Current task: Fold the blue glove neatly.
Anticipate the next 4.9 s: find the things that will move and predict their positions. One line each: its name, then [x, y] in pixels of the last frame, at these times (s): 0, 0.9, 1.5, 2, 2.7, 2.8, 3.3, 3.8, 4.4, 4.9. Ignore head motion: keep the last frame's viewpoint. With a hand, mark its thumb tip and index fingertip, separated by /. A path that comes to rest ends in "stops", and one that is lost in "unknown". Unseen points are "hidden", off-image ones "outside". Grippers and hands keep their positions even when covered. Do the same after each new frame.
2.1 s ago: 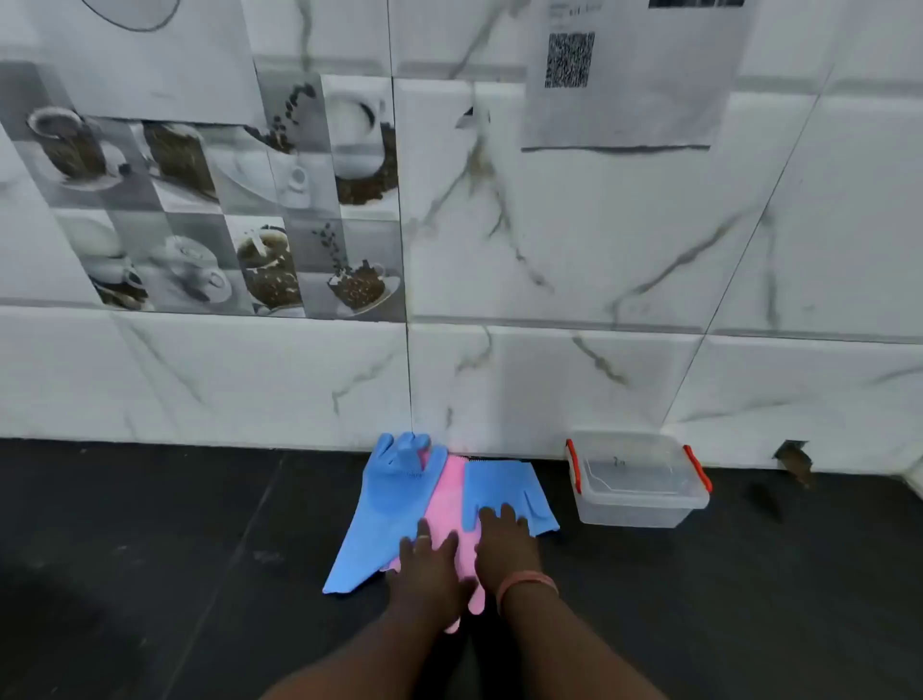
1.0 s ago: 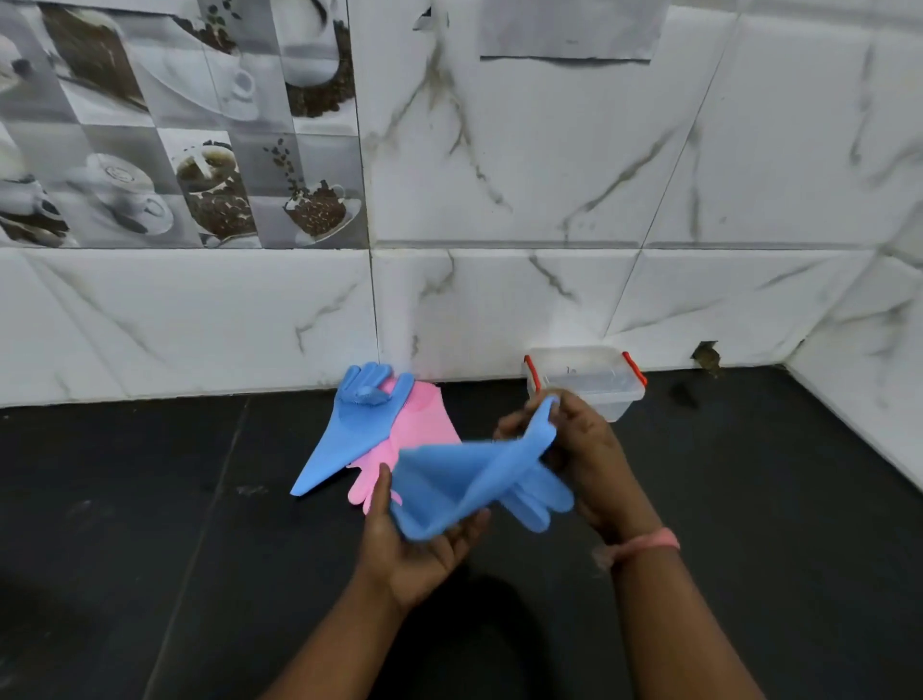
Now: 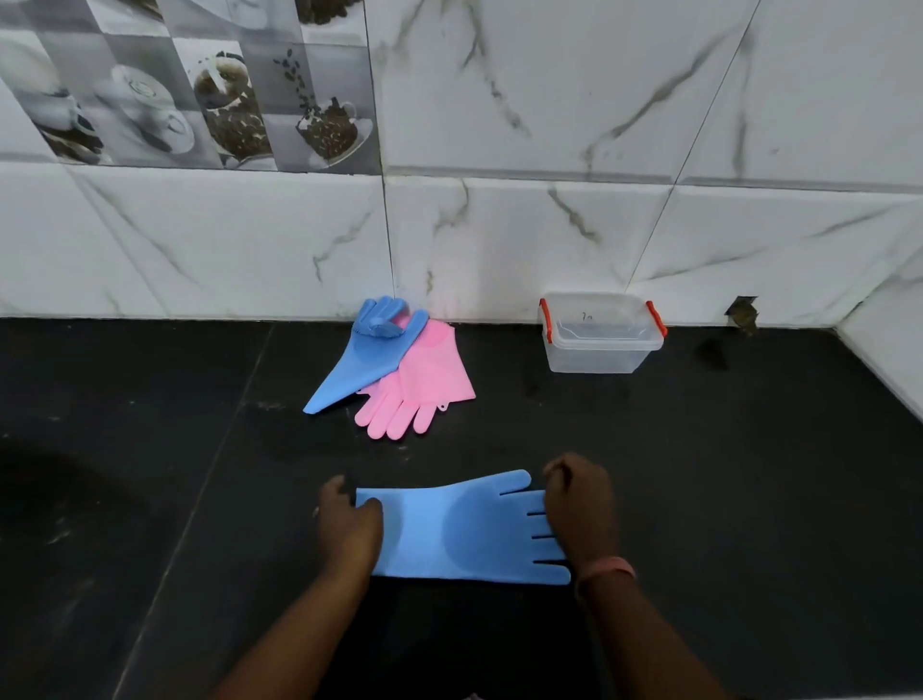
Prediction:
blue rubber glove: [461, 531] [444, 539] [444, 539] [444, 539] [444, 539] [444, 539] [444, 539] [444, 539] [467, 534] [466, 534]
blue rubber glove: [368, 354] [368, 354] [368, 354] [349, 324] [458, 424] [458, 430] [484, 447] [461, 488] [463, 520] [464, 521]
left hand: [373, 505]/[346, 482] [436, 512]/[424, 469] [340, 427]/[352, 413] [314, 407]/[334, 416] [456, 422]/[476, 386] [428, 414]/[447, 398] [418, 441]/[446, 463] [412, 474]/[428, 469] [413, 496]/[408, 486] [409, 498]/[406, 493]
right hand: [563, 475]/[549, 483] [472, 490]/[507, 460] [355, 415]/[345, 408] [361, 330]/[352, 321] [473, 388]/[462, 376] [509, 397]/[484, 382] [517, 453]/[492, 432] [519, 477]/[492, 457] [538, 495]/[540, 490] [544, 501]/[547, 497]

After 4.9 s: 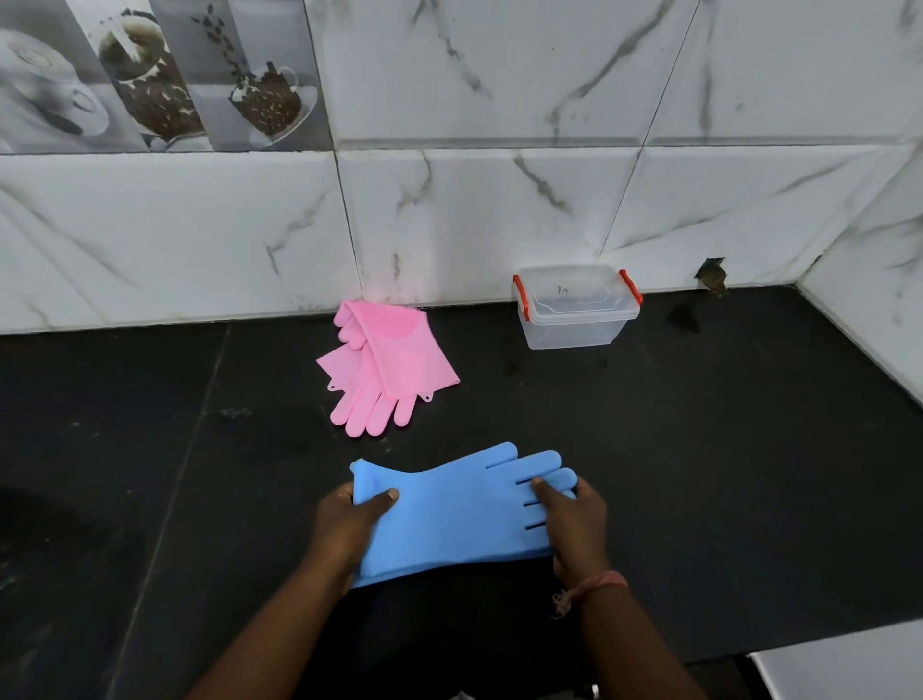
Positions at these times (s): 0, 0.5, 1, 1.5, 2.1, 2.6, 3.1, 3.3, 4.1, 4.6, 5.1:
blue rubber glove: [459, 522] [451, 526] [444, 526] [446, 531] [434, 534] [434, 534] [434, 534] [434, 534] [434, 534] [455, 516] [522, 526]
blue rubber glove: [456, 512] [447, 518] [441, 520] [445, 524] [441, 531] [418, 538] [429, 528] [429, 528] [429, 528] [453, 514] [528, 517]
left hand: [397, 496]/[393, 490] [356, 510]/[361, 505] [354, 529]/[342, 521] [347, 565]/[340, 530] [321, 530]/[336, 531] [325, 543]/[319, 535] [425, 513]/[407, 465] [427, 524]/[407, 474] [383, 520]/[334, 505] [382, 514]/[378, 503] [485, 485]/[470, 471]
right hand: [536, 482]/[538, 479] [565, 480]/[568, 479] [559, 477]/[565, 470] [589, 481]/[586, 479] [477, 487]/[481, 467] [480, 502]/[483, 474] [464, 494]/[469, 455] [464, 496]/[477, 451] [441, 506]/[448, 445] [448, 505]/[442, 452] [493, 455]/[469, 458]

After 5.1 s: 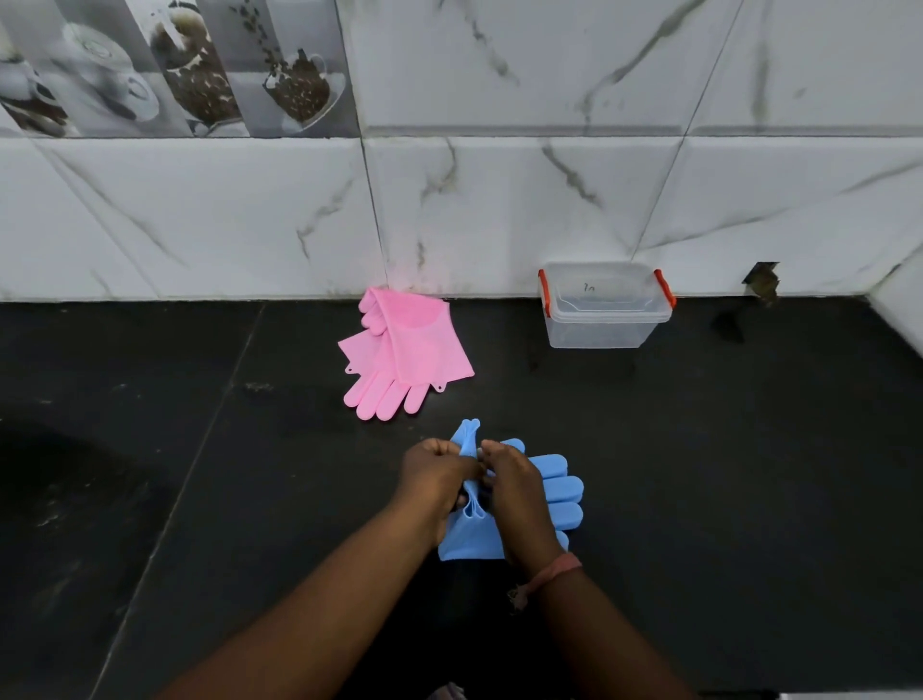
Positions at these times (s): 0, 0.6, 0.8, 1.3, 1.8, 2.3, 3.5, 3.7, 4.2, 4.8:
blue rubber glove: [483, 520] [521, 508] [516, 509] [508, 512] [525, 509] [511, 505] [488, 447] [481, 460] [484, 488] [491, 492]
blue rubber glove: [479, 508] [529, 497] [521, 499] [516, 504] [539, 500] [524, 495] hidden hidden hidden hidden
left hand: [481, 479]/[466, 463] [501, 497]/[509, 470] [487, 503]/[499, 476] [488, 459]/[500, 452] [514, 470]/[516, 466] [500, 465]/[448, 438] [451, 398]/[457, 412] [447, 401]/[463, 424] [465, 438]/[468, 440] [465, 448]/[462, 447]
right hand: [492, 449]/[468, 450] [498, 465]/[500, 481] [514, 492]/[530, 486] [546, 495]/[532, 480] [550, 478]/[540, 497] [542, 491]/[529, 485] [526, 425]/[514, 409] [516, 437]/[503, 421] [518, 437]/[511, 440] [519, 441]/[520, 448]

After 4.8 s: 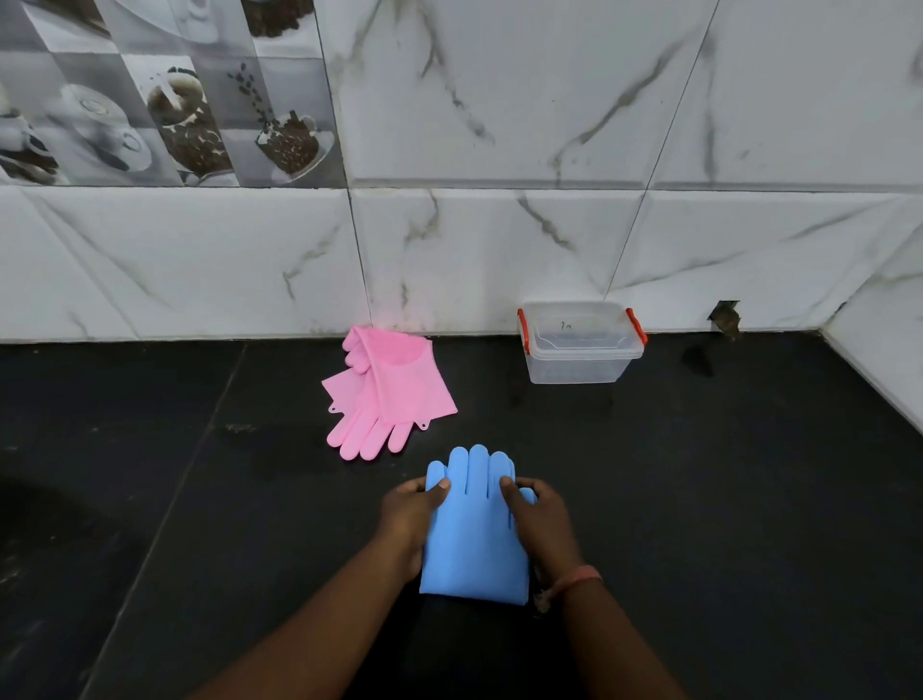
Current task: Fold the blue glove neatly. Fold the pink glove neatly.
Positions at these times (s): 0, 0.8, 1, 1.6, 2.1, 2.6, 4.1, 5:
blue rubber glove: [476, 531] [582, 466] stops
pink rubber glove: [402, 371] [402, 371] [402, 371] [402, 371] [402, 371] [371, 351] [440, 535] [423, 525]
left hand: [450, 487]/[447, 485] [557, 431]/[540, 435] [552, 423]/[525, 408] [564, 452]/[567, 420] [393, 451]/[383, 424] [320, 412]/[322, 408] [417, 493]/[418, 484] [346, 453]/[338, 418]
right hand: [503, 478]/[504, 485] [605, 428]/[609, 427] [606, 425]/[613, 416] [568, 441]/[573, 414] [415, 449]/[399, 445] [400, 344]/[385, 332] [460, 495]/[479, 472] [411, 476]/[422, 455]

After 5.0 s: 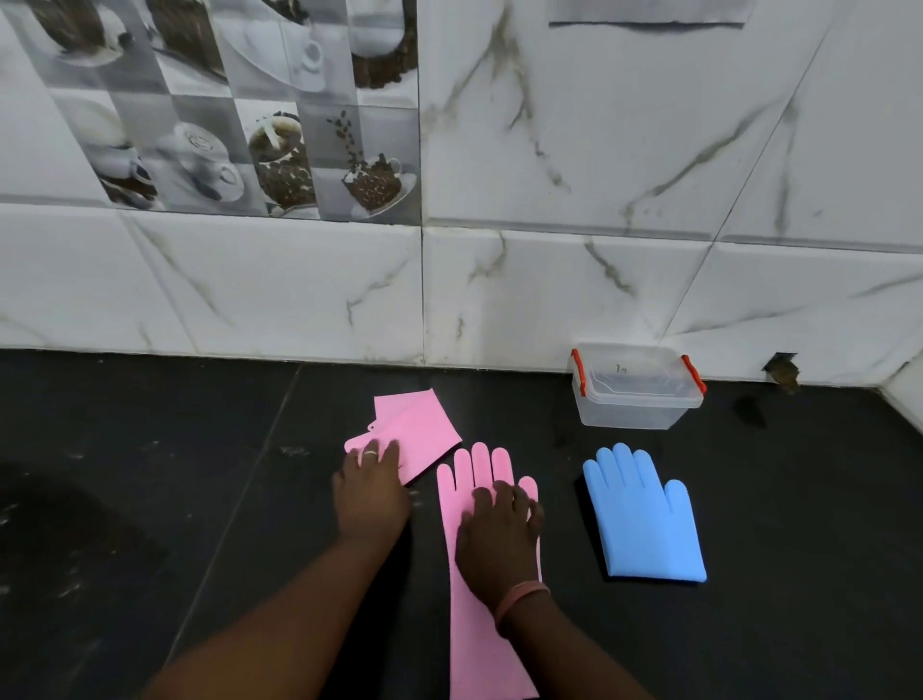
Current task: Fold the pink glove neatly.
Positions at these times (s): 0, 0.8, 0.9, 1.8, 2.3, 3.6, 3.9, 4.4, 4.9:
pink rubber glove: [483, 570] [481, 600] [481, 600] [505, 591] [504, 577] [499, 579] stops
pink rubber glove: [410, 433] [472, 427] [471, 427] [495, 570] [494, 563] [496, 565] [494, 568] stops
left hand: [401, 486]/[394, 449] [439, 350]/[456, 378] [436, 342]/[447, 391] [466, 526]/[472, 497] [468, 509]/[466, 483] [476, 623]/[458, 611] [465, 633]/[446, 622] [437, 629]/[440, 624] [448, 603]/[445, 577]
right hand: [468, 516]/[477, 493] [449, 441]/[456, 426] [484, 428]/[487, 408] [519, 505]/[519, 491] [517, 498]/[522, 479] [543, 608]/[548, 599] [539, 617]/[546, 613] [523, 639]/[545, 642] [520, 594]/[541, 591]

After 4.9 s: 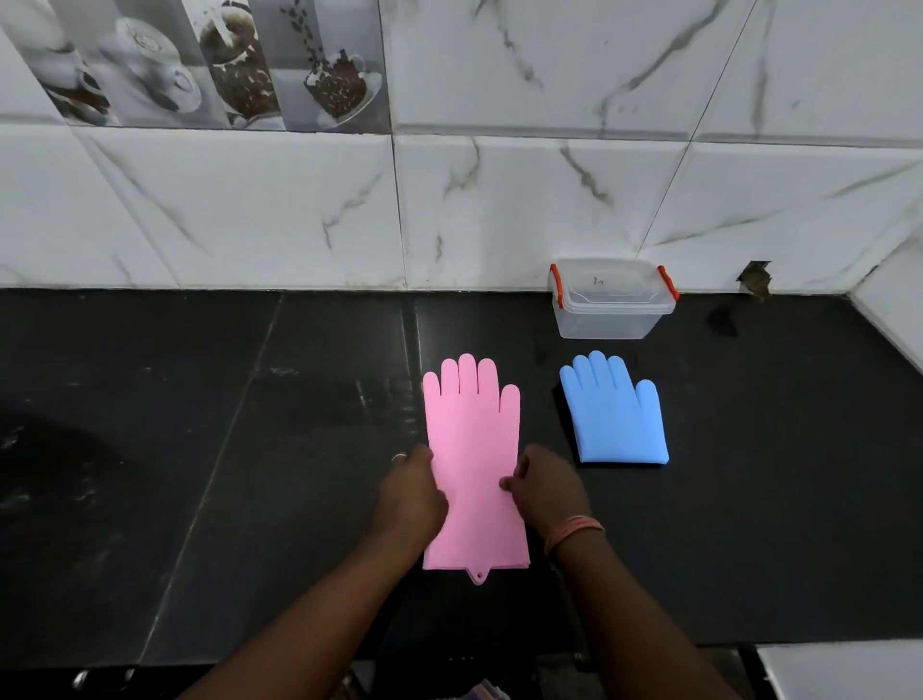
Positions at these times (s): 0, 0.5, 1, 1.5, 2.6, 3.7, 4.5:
pink rubber glove: [475, 469] [471, 465] [473, 471] [472, 467] [467, 406] [470, 412] [475, 421]
pink rubber glove: [473, 463] [471, 458] [473, 466] [471, 461] [467, 404] [470, 410] [475, 424]
left hand: [435, 490]/[432, 469] [465, 476]/[461, 429] [413, 474]/[435, 461] [500, 386]/[479, 378] [429, 413]/[424, 426] [447, 385]/[447, 392] [418, 451]/[452, 427]
right hand: [500, 481]/[519, 477] [475, 469]/[494, 427] [514, 496]/[493, 473] [511, 481]/[498, 469] [488, 396]/[493, 399] [490, 388]/[502, 390] [521, 436]/[502, 427]

